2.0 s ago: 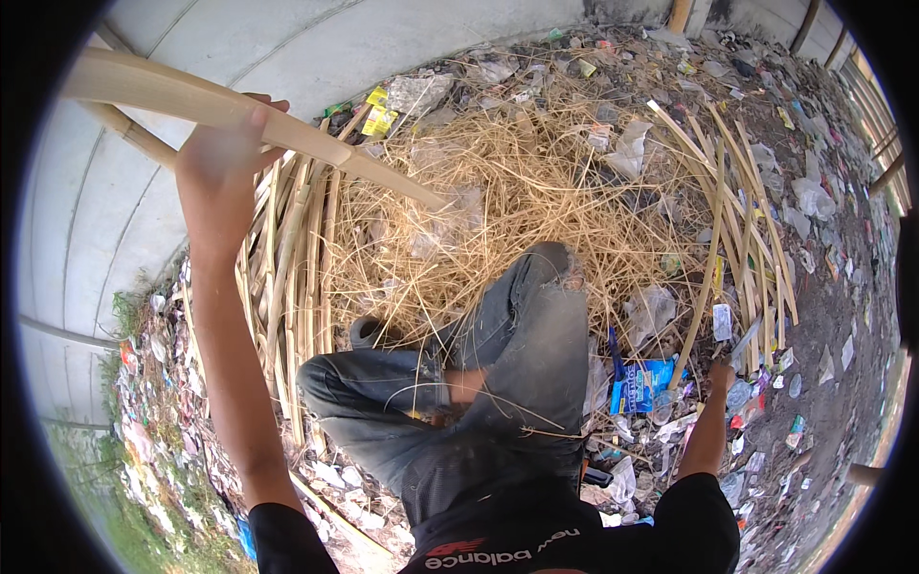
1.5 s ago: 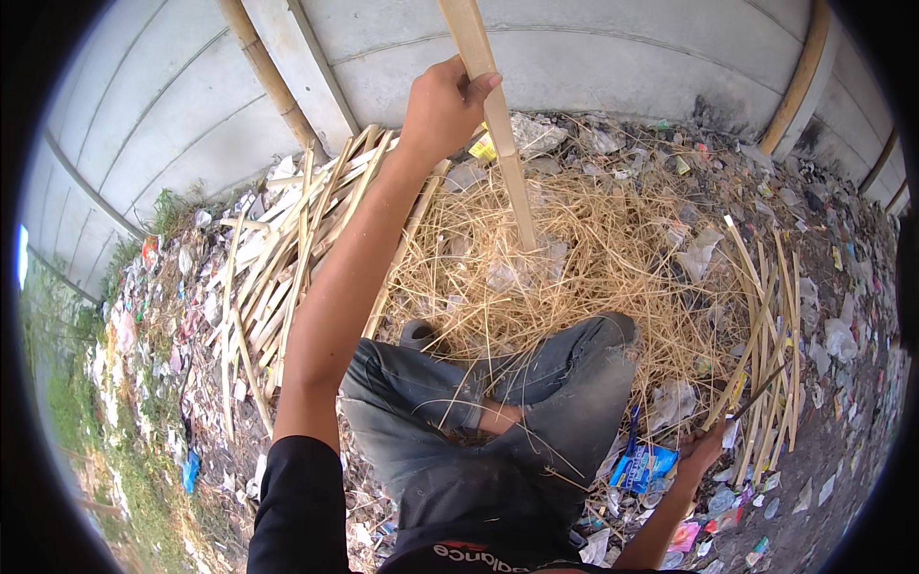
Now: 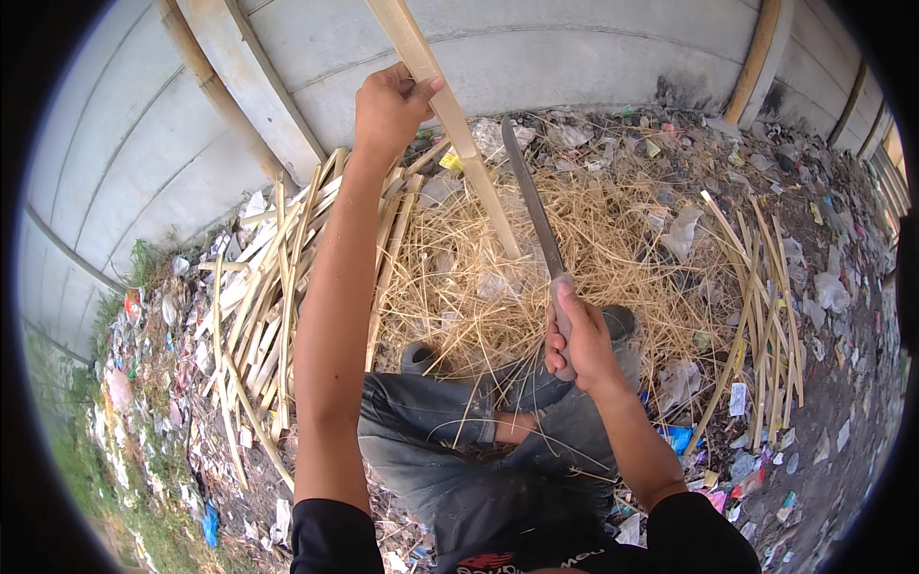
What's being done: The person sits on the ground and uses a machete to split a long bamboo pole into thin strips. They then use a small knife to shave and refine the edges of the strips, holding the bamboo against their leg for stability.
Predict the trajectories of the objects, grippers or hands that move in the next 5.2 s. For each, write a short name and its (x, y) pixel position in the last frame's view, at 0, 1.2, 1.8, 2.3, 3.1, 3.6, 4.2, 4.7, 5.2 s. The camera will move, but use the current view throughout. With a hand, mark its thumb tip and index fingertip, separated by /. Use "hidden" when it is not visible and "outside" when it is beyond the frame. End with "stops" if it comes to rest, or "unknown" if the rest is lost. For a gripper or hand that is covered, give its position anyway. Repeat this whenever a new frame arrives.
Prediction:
long flat bamboo strip: (442, 100) (424, 104) (445, 97) (445, 95) (415, 81) (489, 114) (491, 116) (473, 118) (475, 119)
machete: (546, 244) (645, 201) (603, 201) (537, 302) (545, 287) (777, 238) (561, 226) (774, 261) (768, 257)
left hand: (441, 81)/(433, 82) (425, 86)/(414, 92) (447, 76)/(427, 81) (449, 77)/(429, 83) outside/(409, 7) outside/(467, 17) outside/(460, 11) outside/(430, 12) outside/(440, 10)
right hand: (567, 285)/(551, 322) (649, 274)/(611, 329) (606, 295)/(576, 322) (540, 313)/(533, 348) (551, 315)/(541, 350) (722, 320)/(648, 320) (591, 323)/(565, 351) (701, 350)/(629, 341) (722, 342)/(645, 332)

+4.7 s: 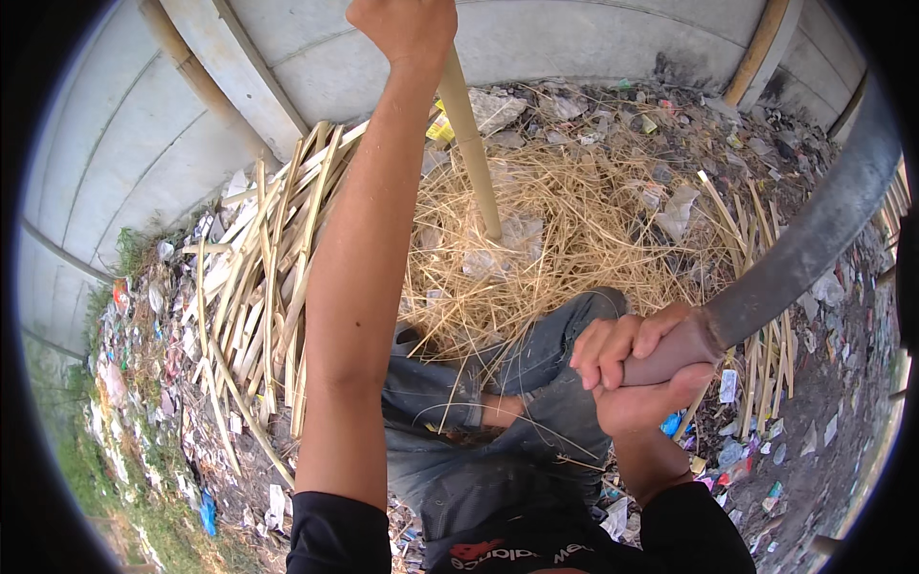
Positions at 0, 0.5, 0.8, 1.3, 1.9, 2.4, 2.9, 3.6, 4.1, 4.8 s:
long flat bamboo strip: (454, 89) (456, 90) (451, 85) (438, 77) (430, 71) (415, 78) (437, 77) (409, 78) (410, 82) (439, 84)
machete: (787, 270) (781, 264) (592, 237) (529, 265) (518, 270) (543, 286) (523, 294) (506, 300) (511, 303) (718, 213)
left hand: outside outside outside outside outside outside/(375, 1) outside outside outside outside
right hand: (701, 361)/(621, 342) (724, 354)/(640, 333) (621, 283)/(588, 322) (549, 301)/(533, 343) (528, 302)/(521, 344) (558, 303)/(543, 351) (525, 329)/(518, 360) (511, 323)/(505, 360) (517, 317)/(509, 351) (697, 283)/(622, 306)

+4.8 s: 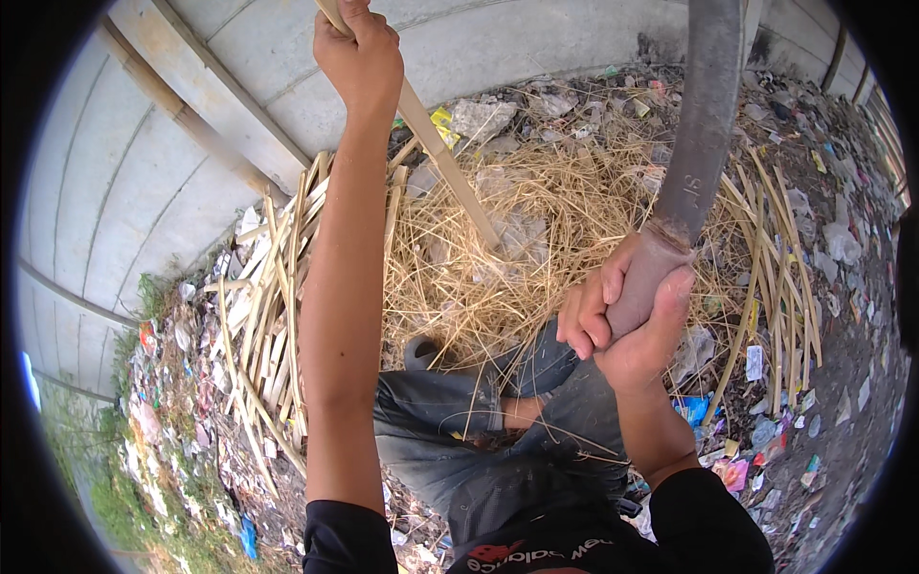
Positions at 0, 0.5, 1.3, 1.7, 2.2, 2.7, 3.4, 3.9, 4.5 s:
long flat bamboo strip: (409, 106) (421, 106) (418, 107) (422, 104) (397, 109) (382, 110) (308, 257) (530, 359) (560, 369)
machete: (689, 187) (763, 211) (518, 275) (586, 212) (597, 200) (503, 281) (642, 255) (730, 343) (715, 341)
left hand: outside/(365, 9) outside/(395, 23) outside/(388, 22) outside/(390, 19) outside/(358, 33) (297, 9)/(341, 39) (163, 296)/(189, 281) (374, 405)/(383, 400) (499, 422)/(513, 423)
right hand: (675, 263)/(605, 296) (755, 291)/(653, 304) (540, 308)/(532, 350) (570, 312)/(530, 323) (586, 275)/(543, 308) (506, 308)/(506, 344) (645, 309)/(639, 336) (704, 348)/(707, 336) (649, 320)/(637, 314)

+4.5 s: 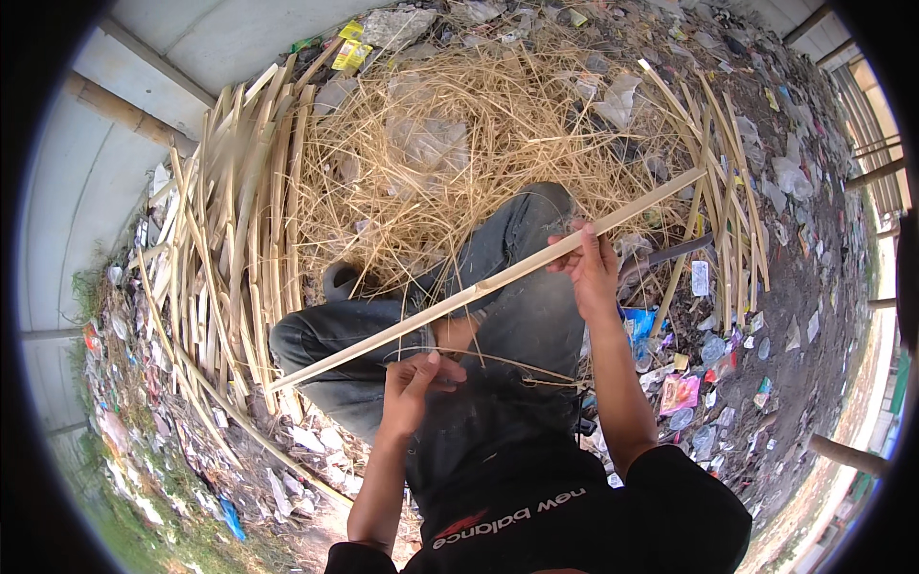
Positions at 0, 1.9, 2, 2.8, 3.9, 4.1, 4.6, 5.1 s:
long flat bamboo strip: (491, 284) (465, 282) (464, 282) (456, 295) (428, 264) (423, 287) (397, 322) (419, 327)
small blue-handled knife: hidden (504, 284) (503, 283) (486, 289) (459, 266) (491, 191) (573, 125) (517, 164)
left hand: (430, 352)/(446, 350) (469, 299)/(462, 277) (468, 299)/(462, 278) (458, 323)/(444, 298) (432, 291)/(412, 261) (425, 313)/(407, 283) (401, 355)/(382, 335) (413, 363)/(396, 336)
right hand: (588, 227)/(574, 221) (498, 298)/(515, 289) (497, 298)/(514, 289) (486, 293)/(510, 291) (459, 264)/(489, 259) (484, 198)/(511, 202) (571, 136)/(589, 163) (500, 184)/(523, 201)

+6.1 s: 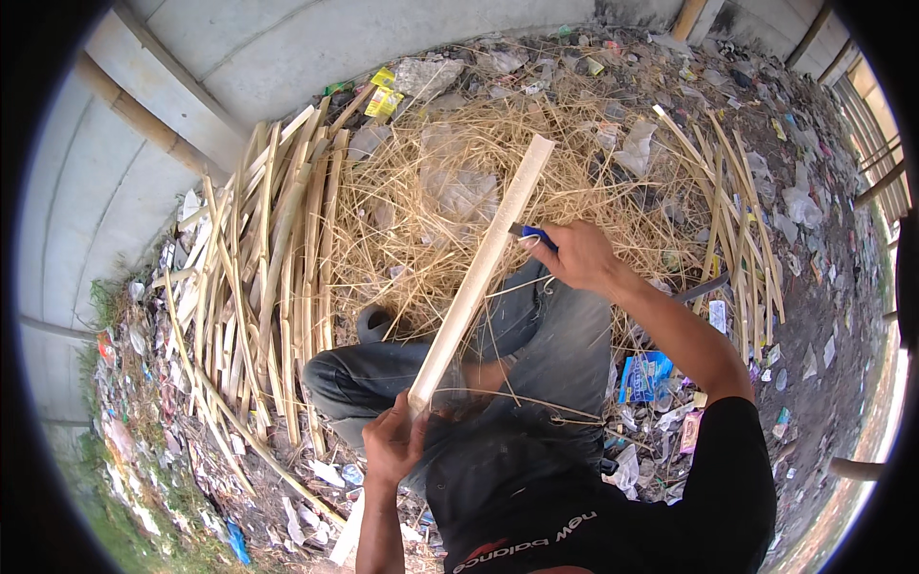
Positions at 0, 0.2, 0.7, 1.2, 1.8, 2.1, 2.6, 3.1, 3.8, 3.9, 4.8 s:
long flat bamboo strip: (438, 362) (448, 376) (437, 361) (419, 378) (450, 348) (452, 346) (444, 355) (416, 379) (448, 353) stops
small blue-handled knife: (533, 234) (620, 134) (563, 184) (632, 141) (489, 305) (475, 335) (475, 314) (613, 139) (468, 331) (472, 317) (459, 355)
left hand: (423, 417)/(408, 394) (418, 437)/(404, 415) (416, 414)/(399, 391) (413, 435)/(391, 411) (453, 367)/(447, 358) (453, 366)/(448, 358) (448, 373)/(448, 369) (414, 406)/(424, 402) (447, 370)/(450, 383) (447, 374)/(448, 385) (442, 377)/(432, 359)
right hand: (529, 243)/(548, 246) (611, 141)/(613, 169) (555, 194)/(568, 215) (627, 144)/(629, 177) (481, 319)/(507, 323) (471, 342)/(498, 339) (474, 312)/(499, 315) (611, 141)/(619, 174) (464, 319)/(493, 323) (471, 299)/(498, 308) (457, 362)/(486, 354)

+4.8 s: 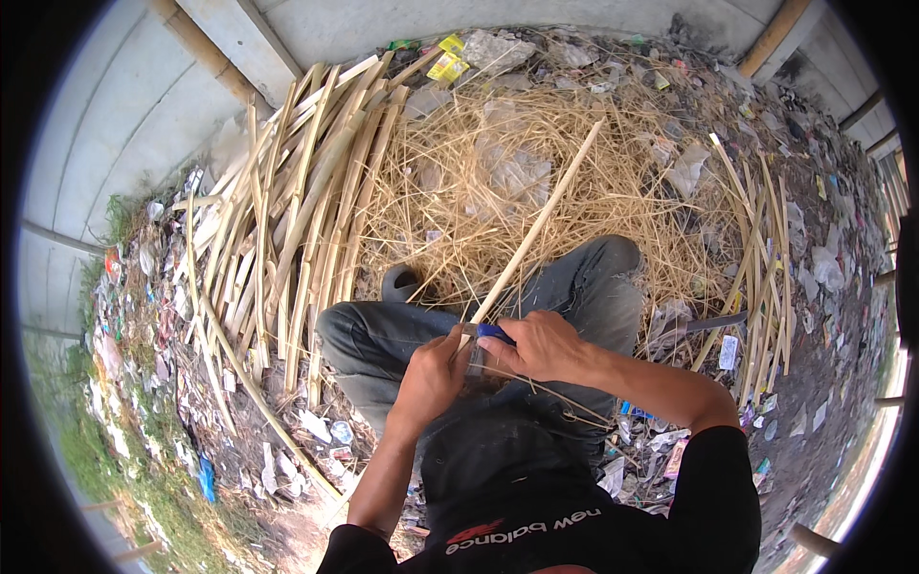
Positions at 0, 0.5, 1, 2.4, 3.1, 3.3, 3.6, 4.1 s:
long flat bamboo strip: (472, 324) (458, 352) (440, 332) (457, 315) (466, 312) (466, 310) (470, 310) (477, 315)
small blue-handled knife: (488, 331) (619, 165) (616, 180) (503, 244) (484, 293) (494, 296) (488, 297) (498, 308)
left hand: (467, 350)/(460, 330) (444, 381)/(439, 354) (438, 359)/(431, 337) (460, 338)/(451, 320) (469, 333)/(461, 308) (469, 331)/(462, 305) (473, 332)/(464, 309) (475, 335)/(469, 314)
right hand: (487, 337)/(514, 335) (626, 163)/(630, 196) (619, 184)/(612, 198) (497, 256)/(506, 273) (479, 295)/(496, 324) (477, 301)/(498, 318) (480, 301)/(499, 331) (478, 315)/(497, 331)

